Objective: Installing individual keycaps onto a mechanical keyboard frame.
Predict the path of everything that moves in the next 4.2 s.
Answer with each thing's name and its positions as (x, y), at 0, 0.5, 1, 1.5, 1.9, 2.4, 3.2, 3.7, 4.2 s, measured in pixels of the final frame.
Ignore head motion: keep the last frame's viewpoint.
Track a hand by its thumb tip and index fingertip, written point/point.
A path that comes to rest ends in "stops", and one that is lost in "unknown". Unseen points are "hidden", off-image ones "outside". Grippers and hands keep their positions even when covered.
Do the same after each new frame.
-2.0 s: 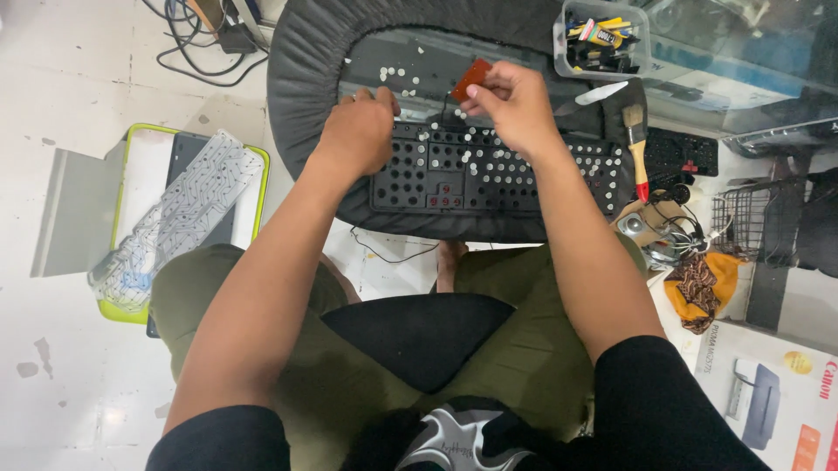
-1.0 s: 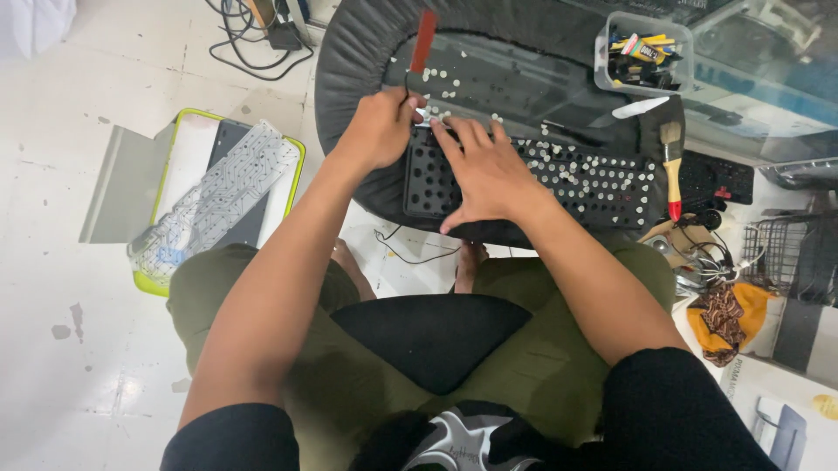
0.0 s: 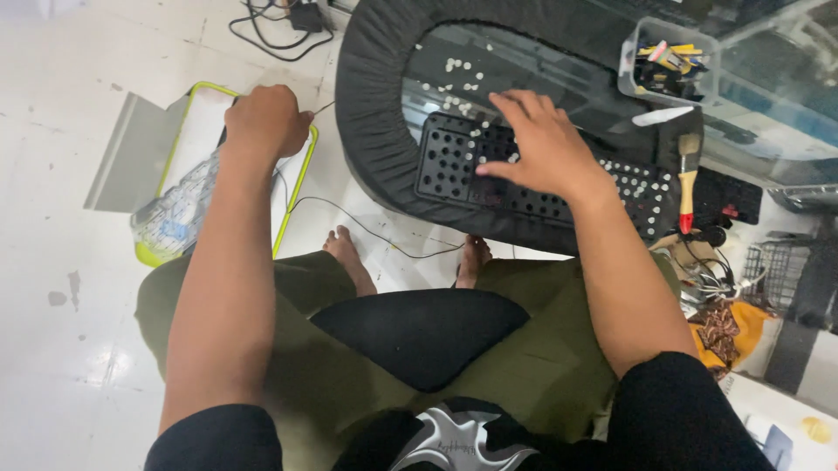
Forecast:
left hand: (310, 109)/(283, 111) (464, 154)/(467, 135) (460, 134)/(460, 125) (459, 116)/(458, 109) (464, 124)/(459, 125) (468, 144)/(456, 139) (476, 163)/(469, 135) (463, 107)/(455, 98) (463, 153)/(454, 141)
right hand: (484, 170)/(493, 99) (499, 128)/(500, 118) (484, 133)/(484, 128) (479, 135)/(478, 130) (478, 135)/(482, 132) (480, 135)/(488, 126) (484, 132)/(489, 123) (484, 113)/(486, 107) (478, 135)/(479, 130)

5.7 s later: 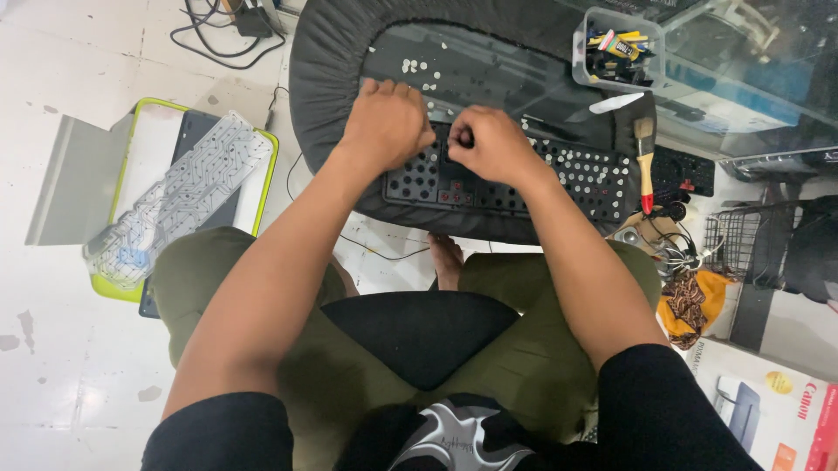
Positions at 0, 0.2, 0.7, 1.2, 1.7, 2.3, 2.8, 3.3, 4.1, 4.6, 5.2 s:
left hand: (428, 129)/(406, 111) (417, 119)/(400, 104) (383, 119)/(376, 106) (385, 121)/(376, 107) (390, 125)/(379, 107) (404, 134)/(395, 114) (404, 134)/(395, 113) (405, 136)/(394, 117) (396, 137)/(385, 117) (397, 136)/(387, 117) (475, 166)/(482, 146)
right hand: (452, 147)/(455, 142) (439, 118)/(442, 115) (439, 143)/(437, 142) (438, 164)/(438, 160) (437, 152)/(439, 147) (443, 162)/(435, 154) (435, 161)/(435, 158) (441, 165)/(442, 162) (433, 136)/(433, 128) (465, 77)/(459, 73) (524, 157)/(522, 140)

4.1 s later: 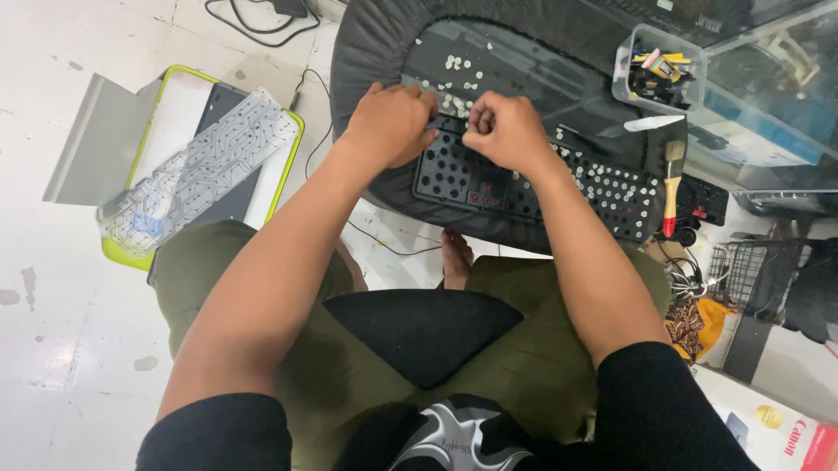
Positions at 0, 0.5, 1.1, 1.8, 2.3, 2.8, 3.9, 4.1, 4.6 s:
left hand: (436, 133)/(427, 111) (437, 132)/(429, 112) (511, 170)/(520, 151) (510, 168)/(507, 166) (476, 109)/(500, 106) (504, 131)/(512, 117) (501, 149)/(503, 140) (476, 108)/(475, 104) (474, 103)/(472, 97)
right hand: (473, 136)/(475, 128) (518, 80)/(512, 75) (563, 167)/(563, 150) (550, 163)/(549, 145) (556, 164)/(553, 158) (535, 157)/(538, 143) (530, 140)/(532, 130) (516, 117)/(520, 114) (511, 112)/(514, 104)

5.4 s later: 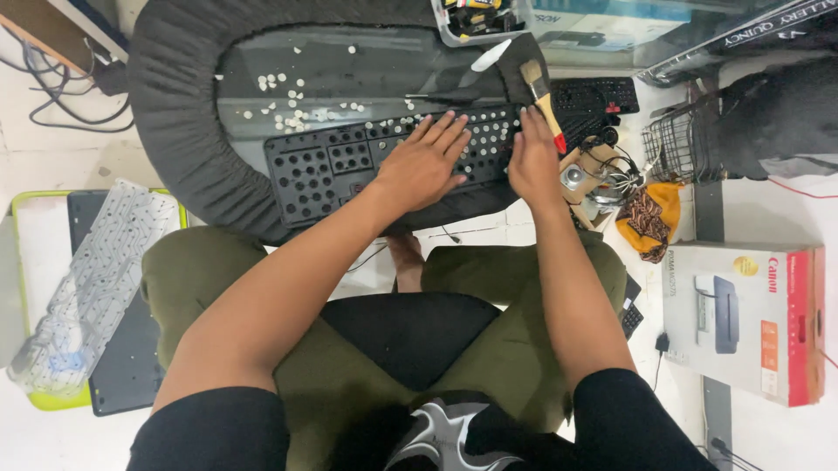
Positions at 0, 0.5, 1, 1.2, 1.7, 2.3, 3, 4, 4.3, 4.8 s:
black keyboard frame: (395, 162) (389, 164) (399, 156) (401, 156) (396, 149) (356, 172) (332, 183) stops
left hand: (464, 178)/(466, 137) (465, 173)/(470, 140) (416, 167)/(404, 115) (350, 154)/(318, 111) (292, 154)/(262, 131) (224, 180)/(199, 170) (222, 158)/(188, 142) (255, 127)/(244, 108) (269, 127)/(259, 104) (282, 138)/(266, 104)
right hand: (520, 136)/(522, 113) (500, 132)/(502, 113) (526, 131)/(530, 122) (528, 127)/(529, 120) (544, 116)/(544, 106) (503, 123)/(503, 110) (502, 98)/(499, 93) (408, 105)/(403, 98) (388, 112)/(382, 103) (304, 122)/(292, 111)

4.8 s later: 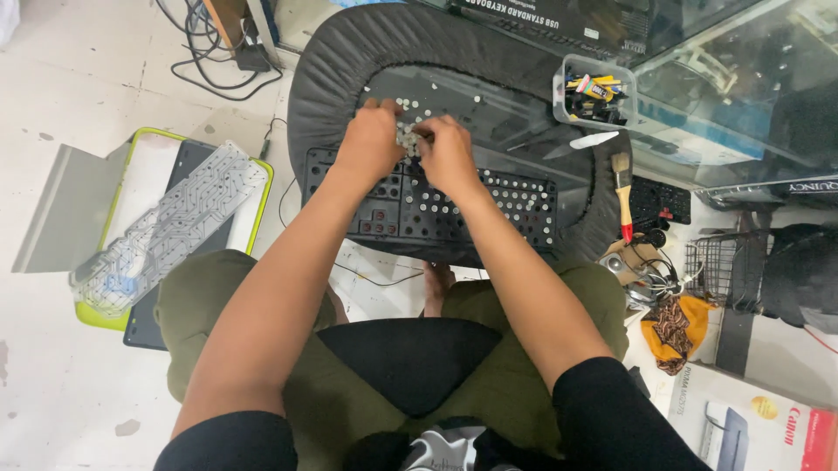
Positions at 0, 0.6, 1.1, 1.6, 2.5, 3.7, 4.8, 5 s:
bunch of white rubber key domes: (409, 135) (401, 126) (401, 126) (400, 127) (398, 124) hidden (390, 99) (390, 99)
left hand: (396, 149)/(395, 117) (388, 108)/(385, 90) (360, 68)/(357, 53) (384, 98)/(377, 80) (383, 136)/(378, 128) (397, 141)/(386, 106) (417, 174)/(420, 159) (402, 164)/(407, 150)
right hand: (420, 141)/(414, 129) (484, 103)/(474, 98) (472, 91)/(460, 82) (426, 93)/(411, 90) (403, 146)/(406, 132) (433, 112)/(422, 96) (471, 196)/(473, 168) (462, 196)/(456, 175)

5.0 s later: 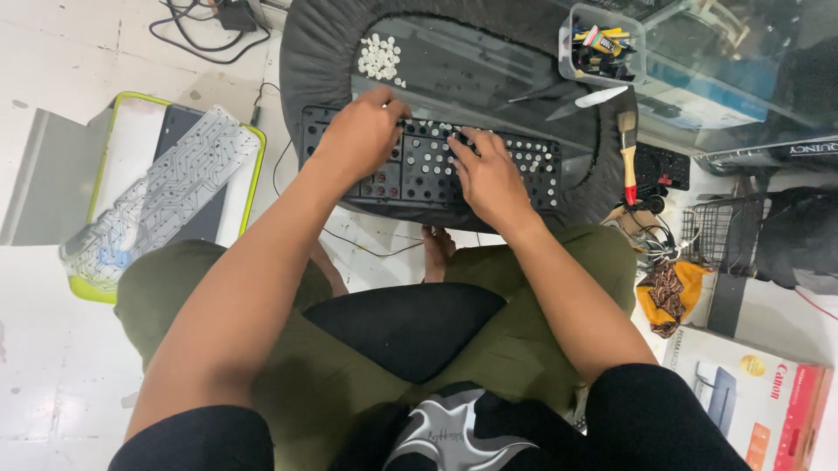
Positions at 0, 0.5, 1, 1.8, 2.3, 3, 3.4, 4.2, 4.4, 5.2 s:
left hand: (396, 129)/(401, 114) (382, 124)/(403, 127) (385, 123)/(399, 125) (396, 125)/(410, 86) (366, 76)/(375, 50) (428, 128)/(419, 122) (427, 122)/(426, 119) (378, 89)/(382, 65) (392, 68)/(392, 52) (378, 30)/(372, 20)
right hand: (459, 162)/(452, 140) (479, 169)/(471, 155) (480, 168)/(481, 161) (482, 150)/(478, 144) (482, 155)/(481, 148) (482, 153)/(481, 143) (482, 152)/(479, 141) (480, 154)/(477, 147) (481, 151)/(477, 144) (409, 68)/(403, 55)

